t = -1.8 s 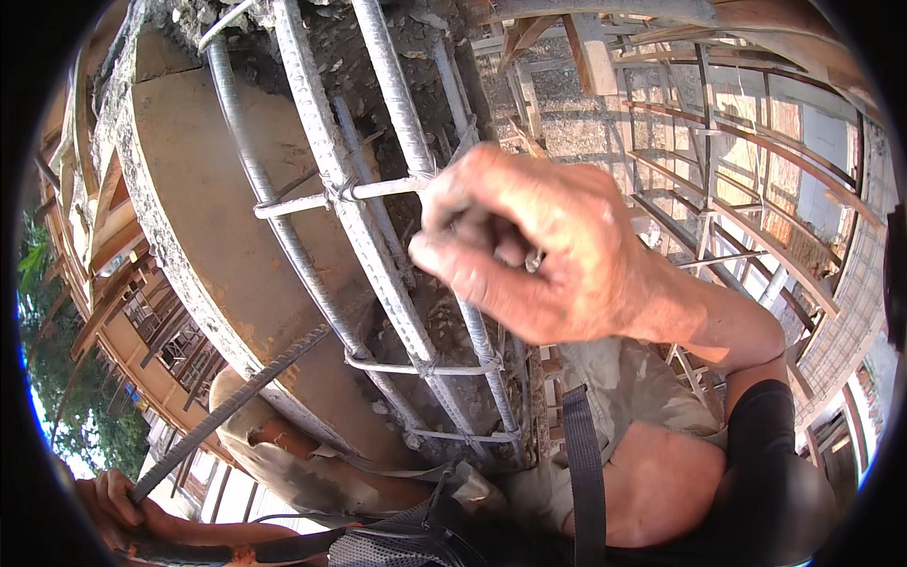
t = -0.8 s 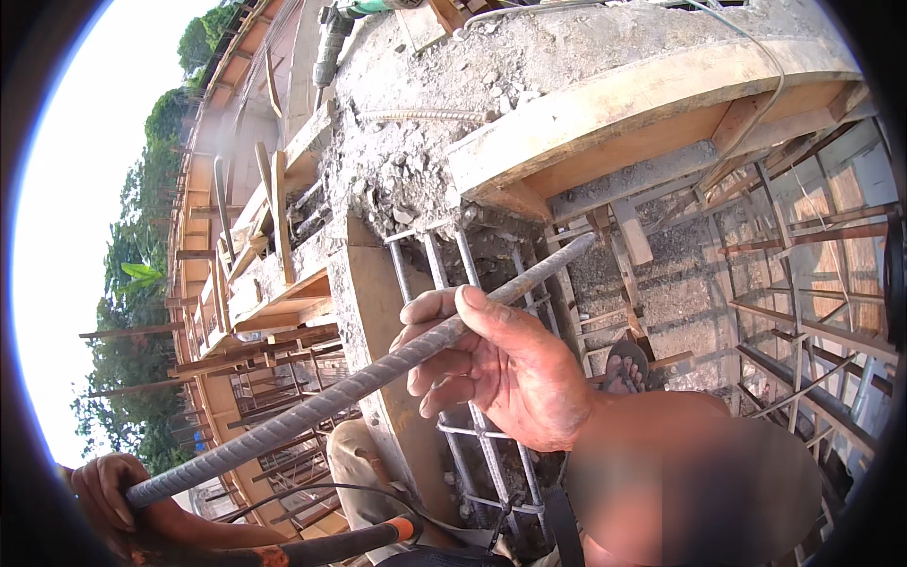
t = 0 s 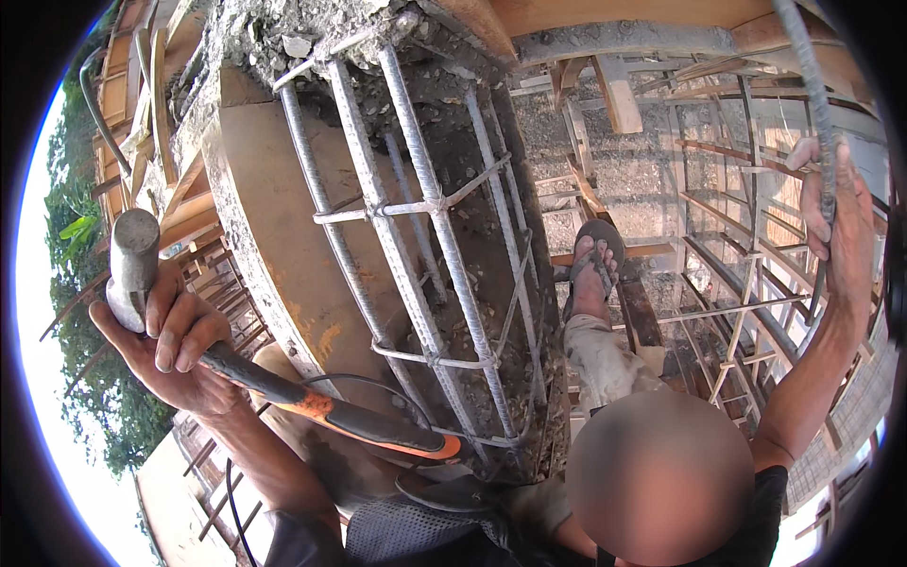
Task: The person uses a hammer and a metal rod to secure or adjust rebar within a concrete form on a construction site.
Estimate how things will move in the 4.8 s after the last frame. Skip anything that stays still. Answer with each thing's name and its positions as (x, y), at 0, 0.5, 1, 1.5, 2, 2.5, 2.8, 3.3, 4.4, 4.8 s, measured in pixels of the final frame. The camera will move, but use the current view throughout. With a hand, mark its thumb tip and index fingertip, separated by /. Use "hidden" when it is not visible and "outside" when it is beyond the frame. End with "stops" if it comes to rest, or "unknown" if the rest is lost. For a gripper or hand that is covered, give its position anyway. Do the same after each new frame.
hammer with orange and black handle: (255, 378) (315, 327) (318, 325) (312, 327) (311, 328) (323, 324) stops
pointed steel rebar rod: (828, 163) (673, 258) (652, 230) (650, 227) (648, 214) (623, 208) (631, 200) (630, 200) (636, 223) (667, 226)
left hand: (107, 300)/(139, 257) (191, 237)/(244, 205) (202, 225)/(250, 210) (237, 224)/(258, 219) (244, 223)/(265, 214) (249, 220)/(270, 220) (253, 226)/(269, 220) stops
right hand: (837, 163)/(812, 173) (639, 252)/(633, 246) (612, 217)/(611, 204) (602, 223)/(599, 216) (595, 213)/(586, 201) (568, 201)/(564, 188) (575, 193)/(571, 184) (573, 197)/(572, 186) (604, 205)/(605, 200) (637, 213)/(641, 207)

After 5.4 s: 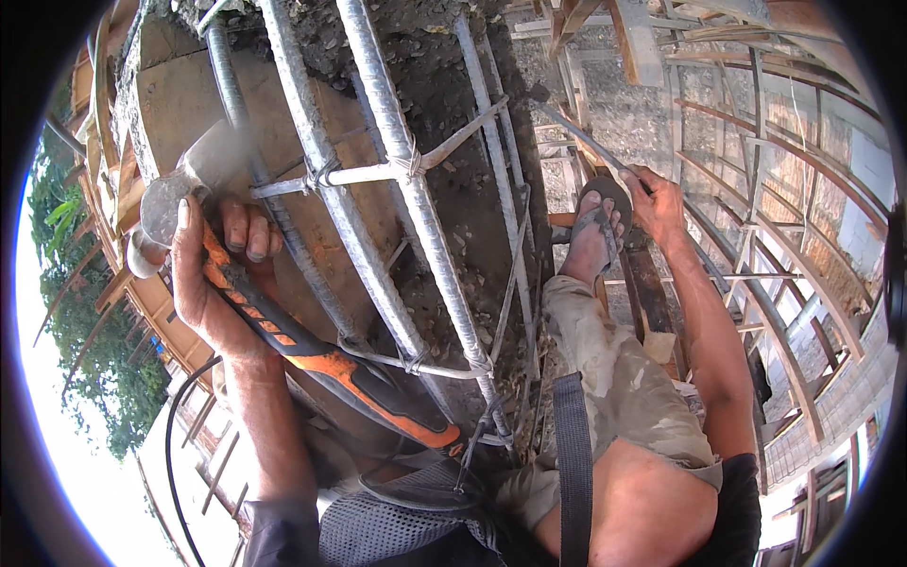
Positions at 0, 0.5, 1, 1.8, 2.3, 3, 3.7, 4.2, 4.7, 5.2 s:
pointed steel rebar rod: (649, 193) (640, 178) (659, 155) (689, 164) (627, 216) (627, 213) (623, 213) (619, 218) (618, 192) (627, 188)
left hand: (184, 219)/(207, 216) (183, 219)/(205, 206) (181, 214)/(205, 211) (177, 222)/(205, 208) (179, 222)/(202, 208) (177, 225)/(202, 199) (170, 231)/(201, 193) stops
right hand: (623, 175)/(628, 174) (586, 151)/(589, 149) (619, 133)/(625, 131) (655, 165)/(664, 171) (574, 196)/(588, 197) (578, 200)/(592, 200) (576, 206)/(591, 204) (581, 199)/(598, 206) (550, 184)/(570, 186) (553, 174)/(574, 178)

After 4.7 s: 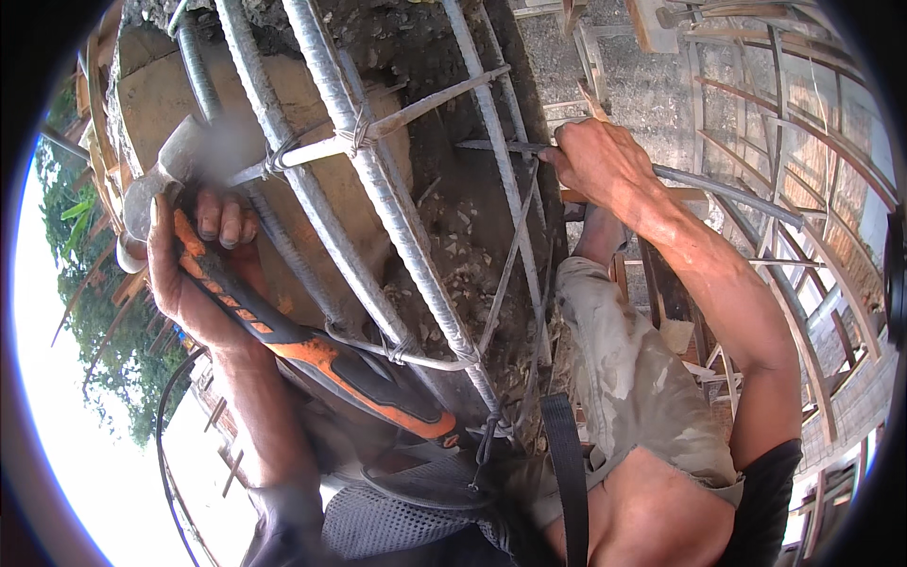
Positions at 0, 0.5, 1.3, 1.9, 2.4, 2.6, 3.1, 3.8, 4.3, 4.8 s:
pointed steel rebar rod: (635, 166) (644, 162) (607, 135) (646, 140) (629, 119) (650, 156) (640, 147) (710, 138) (682, 144) (666, 135)
left hand: (151, 221)/(178, 181) (153, 221)/(180, 181) (152, 219)/(181, 180) (154, 217)/(181, 188) (153, 215)/(181, 184) (155, 215)/(182, 189) (156, 216)/(181, 196) (151, 221)/(182, 192) (152, 221)/(179, 211) (152, 219)/(177, 219)
right hand: (560, 157)/(582, 160) (563, 147)/(586, 151) (545, 124)/(573, 130) (562, 123)/(586, 127) (542, 108)/(568, 109) (551, 144)/(573, 141) (549, 138)/(576, 135) (657, 128)/(680, 128) (622, 129)/(638, 137) (607, 116)/(623, 135)

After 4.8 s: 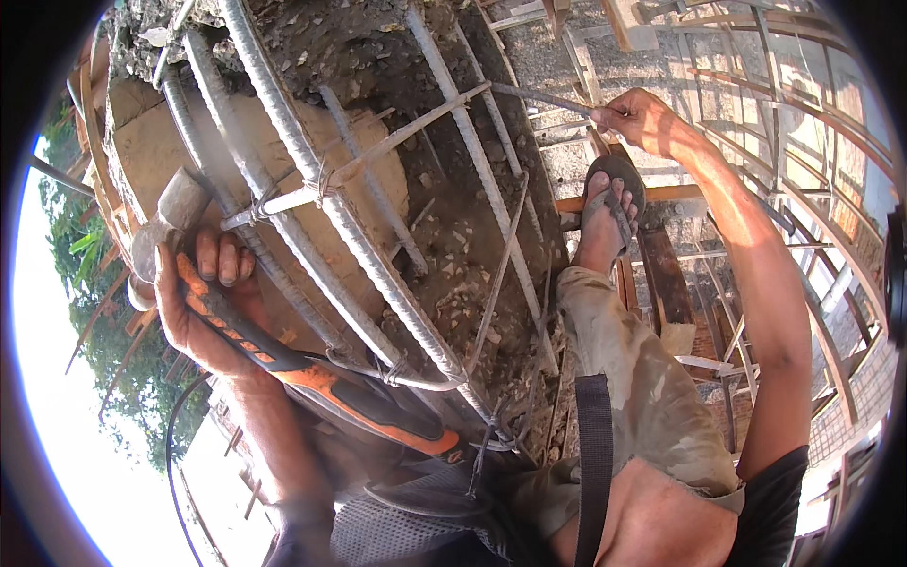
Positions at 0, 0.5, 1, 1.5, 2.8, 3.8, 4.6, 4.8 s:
hammer with orange and black handle: (258, 350) (259, 346) (261, 345) (278, 343) (263, 341) stops
pointed steel rebar rod: (655, 133) (654, 126) (630, 123) (646, 123) (636, 137) (634, 105) (620, 135) (620, 134)
left hand: (159, 260)/(182, 259) (162, 256)/(183, 248) (164, 255)/(186, 235) (180, 248)/(206, 241) (168, 254)/(189, 240) (167, 254)/(186, 234) stops
right hand: (592, 121)/(612, 138) (584, 108)/(597, 120) (553, 122)/(548, 114) (568, 119)/(563, 117) (567, 126)/(578, 124) (556, 124)/(564, 115) (541, 130)/(556, 128) (556, 122)/(570, 124)

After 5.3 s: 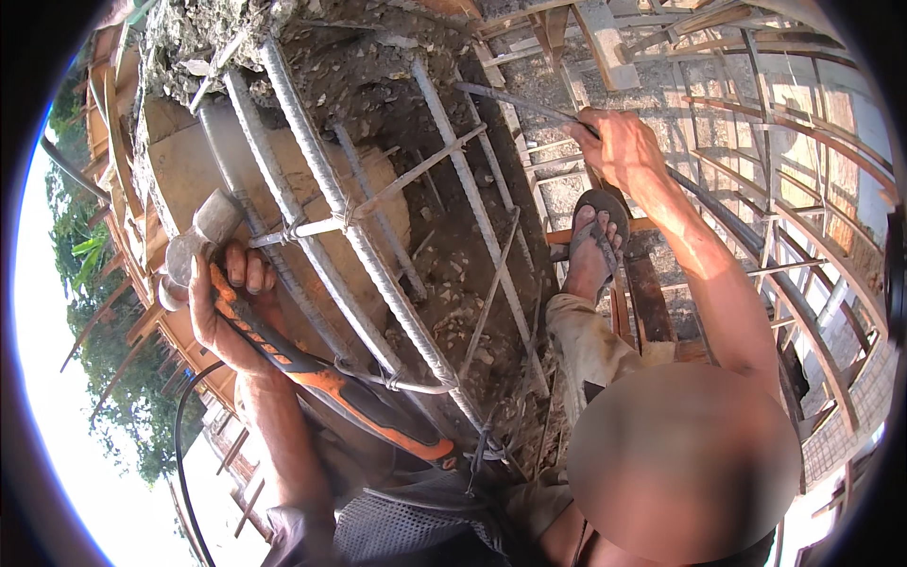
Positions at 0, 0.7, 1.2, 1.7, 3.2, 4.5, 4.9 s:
pointed steel rebar rod: (626, 146) (618, 112) (663, 203) (661, 184) (679, 179) (655, 213) (655, 196)
left hand: (192, 269)/(213, 245) (192, 270)/(213, 249) (190, 268)/(214, 250) (188, 270)/(211, 257) (185, 272)/(209, 246) (184, 272)/(207, 271) (186, 270)/(209, 246)
right hand: (585, 133)/(597, 131) (535, 115)/(550, 109) (620, 210)/(639, 201) (611, 194)/(632, 191) (642, 176)/(672, 191) (604, 212)/(625, 220) (600, 195)/(633, 204)

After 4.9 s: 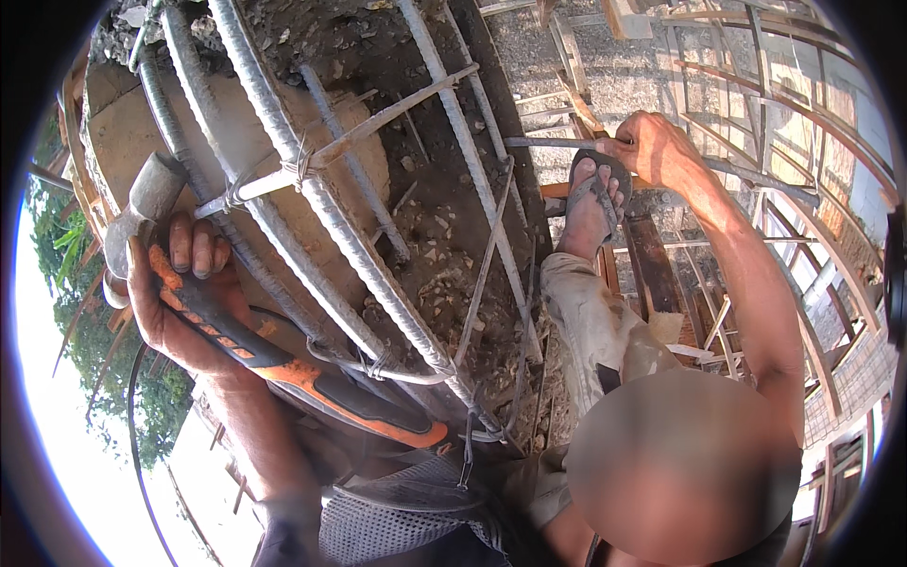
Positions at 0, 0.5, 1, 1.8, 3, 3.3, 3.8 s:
hammer with orange and black handle: (232, 344) (237, 346) (234, 344) (236, 343) (255, 328) stops
pointed steel rebar rod: (666, 155) (665, 166) (665, 145) (655, 125) (649, 117) (616, 121) (633, 175)
left hand: (130, 253)/(154, 220) (129, 253)/(152, 221) (130, 253)/(155, 212) (134, 255)/(154, 221) (153, 227)/(168, 194) (152, 226)/(170, 193) (154, 226)/(172, 210)
right hand: (606, 148)/(640, 161) (611, 150)/(638, 171) (590, 133)/(619, 147) (591, 135)/(620, 140) (592, 120)/(624, 129) (527, 129)/(561, 131) (580, 155)/(598, 162)

